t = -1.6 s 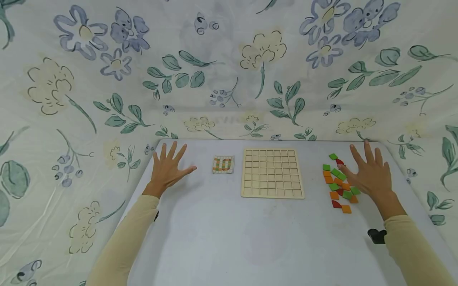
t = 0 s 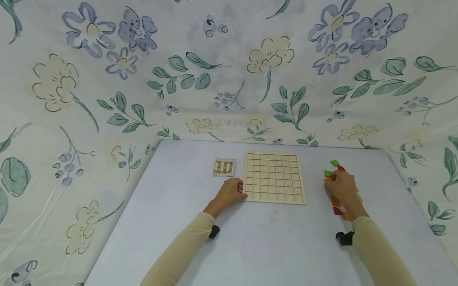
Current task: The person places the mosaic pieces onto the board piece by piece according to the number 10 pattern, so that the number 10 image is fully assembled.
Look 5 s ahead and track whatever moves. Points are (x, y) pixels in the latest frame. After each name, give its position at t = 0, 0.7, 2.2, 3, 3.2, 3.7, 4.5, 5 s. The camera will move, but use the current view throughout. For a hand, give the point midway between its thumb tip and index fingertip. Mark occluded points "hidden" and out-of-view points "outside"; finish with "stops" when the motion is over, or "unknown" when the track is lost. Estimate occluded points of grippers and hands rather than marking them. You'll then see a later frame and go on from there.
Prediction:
orange square tile: (328, 180) (323, 175) (279, 164) stops
right hand: (315, 179) (307, 173) (264, 166) (290, 161) (313, 166) (335, 180) (330, 176) (327, 174)

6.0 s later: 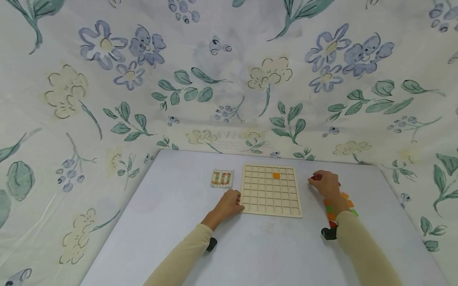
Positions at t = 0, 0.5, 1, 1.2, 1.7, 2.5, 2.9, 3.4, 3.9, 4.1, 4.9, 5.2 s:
red quarter-circle tile: (316, 178) (277, 172) (270, 174) stops
green square tile: (324, 187) (324, 187) (324, 187) (324, 187) (324, 187) (324, 187) (324, 187) (315, 183) (280, 177) (271, 180) stops
right hand: (299, 177) (260, 172) (253, 176) (254, 176) (255, 177) (307, 181) (308, 188) (299, 182) (265, 177) (257, 179) stops

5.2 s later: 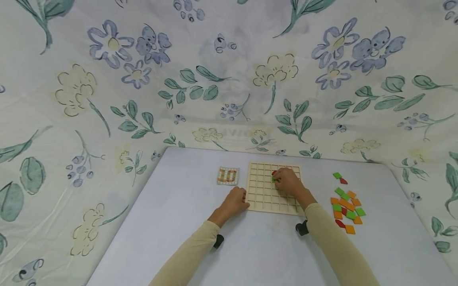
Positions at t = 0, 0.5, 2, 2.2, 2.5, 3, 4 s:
orange square tile: (351, 195) (351, 195) (352, 195) (353, 193) (327, 181) (283, 180) (275, 185)
right hand: (262, 179) (285, 176) (334, 194) (334, 192) (311, 179) (268, 178) (261, 185)

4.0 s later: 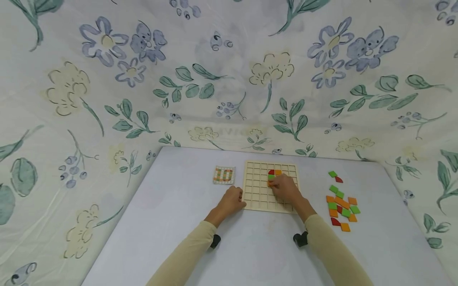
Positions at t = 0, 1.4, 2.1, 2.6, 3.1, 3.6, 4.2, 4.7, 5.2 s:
green square tile: (333, 189) hidden (336, 189) (312, 184) (275, 188) (272, 189) stops
right hand: (258, 184) (315, 185) (318, 188) (296, 182) (261, 187) (258, 189) (259, 193) (302, 174) (323, 176)

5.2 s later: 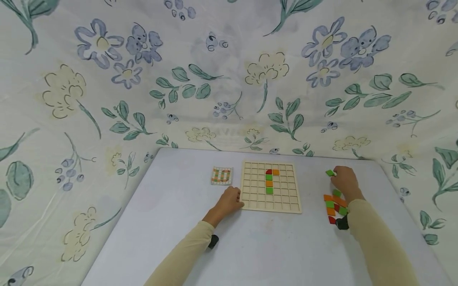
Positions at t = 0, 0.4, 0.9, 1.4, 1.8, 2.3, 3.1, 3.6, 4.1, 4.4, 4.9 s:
red quarter-circle tile: (336, 177) (336, 177) (335, 179) (335, 180) (324, 177) (278, 186) (269, 195) stops
right hand: (320, 174) (322, 177) (318, 179) (318, 181) (306, 178) (263, 186) (254, 196) (255, 199) (257, 197) (257, 198) (289, 184)

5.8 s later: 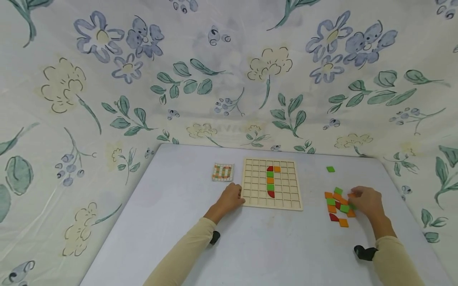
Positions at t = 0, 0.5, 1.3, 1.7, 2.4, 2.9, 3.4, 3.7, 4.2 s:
orange square tile: (351, 196) (354, 194) (285, 189) (280, 193) stops
right hand: (337, 195) (338, 193) (269, 188) (265, 193) (266, 196) (265, 194) (290, 184) (313, 187) (320, 192)

